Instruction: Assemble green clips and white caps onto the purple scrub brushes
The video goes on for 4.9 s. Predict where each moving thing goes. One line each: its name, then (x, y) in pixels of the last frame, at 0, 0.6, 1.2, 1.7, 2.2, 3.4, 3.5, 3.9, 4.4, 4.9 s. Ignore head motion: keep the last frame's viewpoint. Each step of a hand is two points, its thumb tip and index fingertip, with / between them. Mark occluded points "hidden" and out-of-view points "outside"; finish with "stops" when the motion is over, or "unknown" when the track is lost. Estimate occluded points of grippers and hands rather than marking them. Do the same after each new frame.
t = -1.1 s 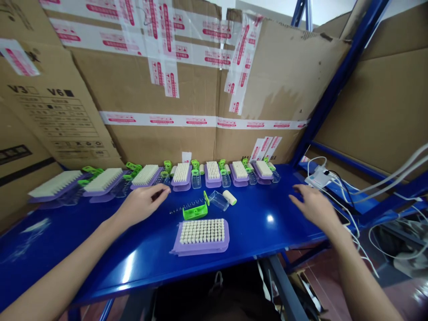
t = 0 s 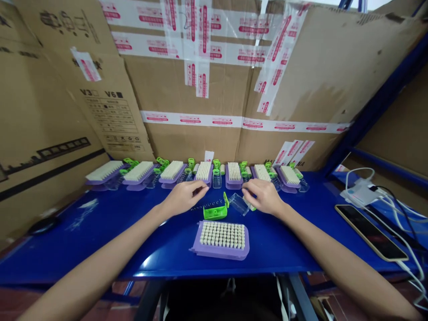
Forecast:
purple scrub brush with white bristles: (223, 240) (220, 239) (219, 232) (223, 217) (224, 217) (221, 211) (223, 209) (217, 195) stops
left hand: (205, 188)/(205, 192) (206, 189)/(206, 195) (212, 207)/(215, 203) (209, 199)/(210, 201) (207, 197)/(209, 199) (212, 229)/(217, 195) (213, 222)/(217, 194) (206, 202)/(203, 183) (199, 193)/(201, 182) (204, 196)/(204, 182)
right hand: (243, 190)/(242, 192) (223, 253)/(213, 224) (225, 222)/(225, 220) (231, 208)/(229, 207) (223, 233)/(220, 205) (227, 222)/(223, 199) (227, 220)/(226, 195) (227, 214)/(237, 177) (230, 206)/(234, 181) (226, 208)/(232, 181)

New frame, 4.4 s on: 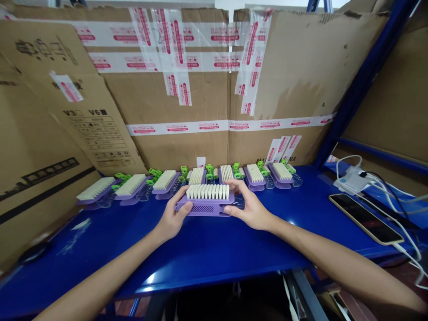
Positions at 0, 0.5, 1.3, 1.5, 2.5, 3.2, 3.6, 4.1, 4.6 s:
left hand: (191, 201)/(194, 189) (196, 202)/(196, 188) (207, 213)/(202, 186) (206, 213)/(200, 187) (203, 213)/(197, 190) (203, 213)/(192, 190) (203, 214)/(190, 193) stops
right hand: (222, 210)/(225, 184) (220, 212)/(224, 184) (229, 195)/(228, 189) (228, 197)/(228, 187) (226, 207)/(224, 182) (227, 210)/(226, 184) (227, 213)/(227, 185) stops

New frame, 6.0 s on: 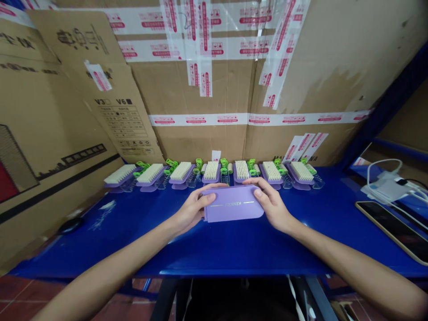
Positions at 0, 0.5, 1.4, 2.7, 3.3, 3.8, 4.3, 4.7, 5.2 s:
purple scrub brush with white bristles: (232, 202) (229, 201) (230, 208) (229, 215) (227, 224) (221, 208) (217, 202) (219, 202) (205, 187)
left hand: (218, 194)/(225, 187) (214, 188)/(221, 186) (214, 193)/(223, 185) (220, 207)/(222, 197) (226, 225)/(238, 209) (220, 201)/(227, 197) (214, 189)/(225, 197) (215, 190)/(224, 196) (201, 180)/(207, 180)
right hand: (254, 188)/(244, 186) (251, 216)/(242, 185) (238, 229)/(241, 190) (241, 236)/(236, 192) (245, 227)/(236, 193) (234, 217)/(241, 185) (237, 215)/(234, 188) (236, 223)/(231, 196) (233, 234)/(222, 213)

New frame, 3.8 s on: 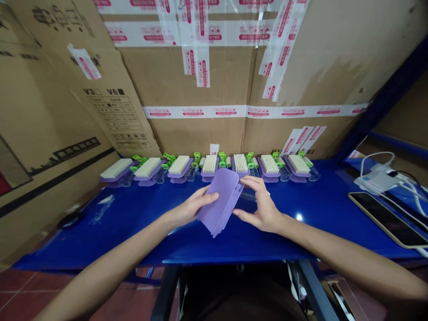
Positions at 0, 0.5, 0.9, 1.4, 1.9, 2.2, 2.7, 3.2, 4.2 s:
purple scrub brush with white bristles: (220, 202) (216, 196) (218, 196) (204, 181) (220, 201) (221, 204) (222, 210) (218, 216) (218, 212)
left hand: (219, 195)/(226, 191) (213, 183)/(224, 191) (214, 184)/(223, 190) (200, 175)/(205, 175) (220, 203)/(218, 181) (223, 208)/(222, 185) (218, 208)/(231, 193) (214, 185)/(232, 204) (212, 192)/(212, 198)
right hand: (233, 210)/(240, 179) (236, 209)/(233, 183) (235, 216)/(230, 190) (232, 226)/(221, 207) (235, 220)/(230, 202) (237, 214)/(235, 198) (236, 211)/(240, 192) (238, 213)/(239, 198) (222, 232)/(227, 183)

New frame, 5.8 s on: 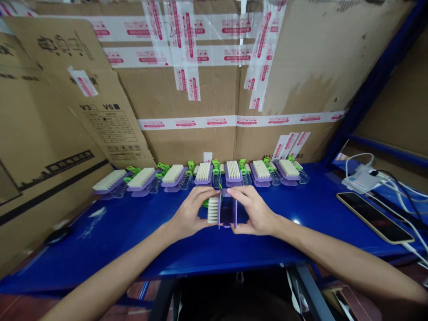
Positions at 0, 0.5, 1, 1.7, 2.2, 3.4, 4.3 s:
purple scrub brush with white bristles: (223, 210) (226, 208) (226, 208) (218, 201) (194, 185) (189, 184) (193, 186)
green plastic clip: hidden hidden hidden hidden (213, 203) (213, 203) (225, 199)
left hand: (221, 220)/(218, 192) (214, 208)/(217, 193) (213, 207)/(217, 194) (218, 219)/(212, 190) (178, 175)/(208, 182) (173, 168)/(188, 167) (179, 172)/(192, 171)
right hand: (229, 223)/(228, 190) (231, 221)/(231, 187) (231, 221)/(232, 188) (229, 219)/(235, 179) (233, 197)/(231, 193) (227, 212)/(216, 203) (233, 193)/(236, 194)

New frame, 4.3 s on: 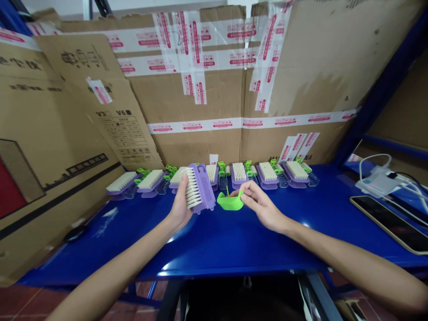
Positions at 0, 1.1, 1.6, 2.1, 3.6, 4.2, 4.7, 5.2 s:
purple scrub brush with white bristles: (199, 188) (208, 197) (216, 203) (217, 198) (213, 195) (214, 198) (206, 205) (214, 211)
green plastic clip: (231, 202) (253, 206) (255, 204) (250, 190) (252, 187) (252, 190) (247, 189) (252, 190)
left hand: (186, 174)/(198, 173) (203, 185)/(206, 184) (214, 196)/(213, 187) (210, 187)/(210, 185) (198, 178)/(208, 181) (203, 182)/(211, 182) (198, 182)/(210, 190) (224, 211)/(219, 196)
right hand: (240, 196)/(242, 197) (250, 177)/(243, 194) (257, 173)/(246, 192) (244, 189)/(241, 179) (254, 174)/(246, 183) (253, 175)/(244, 184) (251, 179)/(245, 181) (253, 177)/(250, 181)

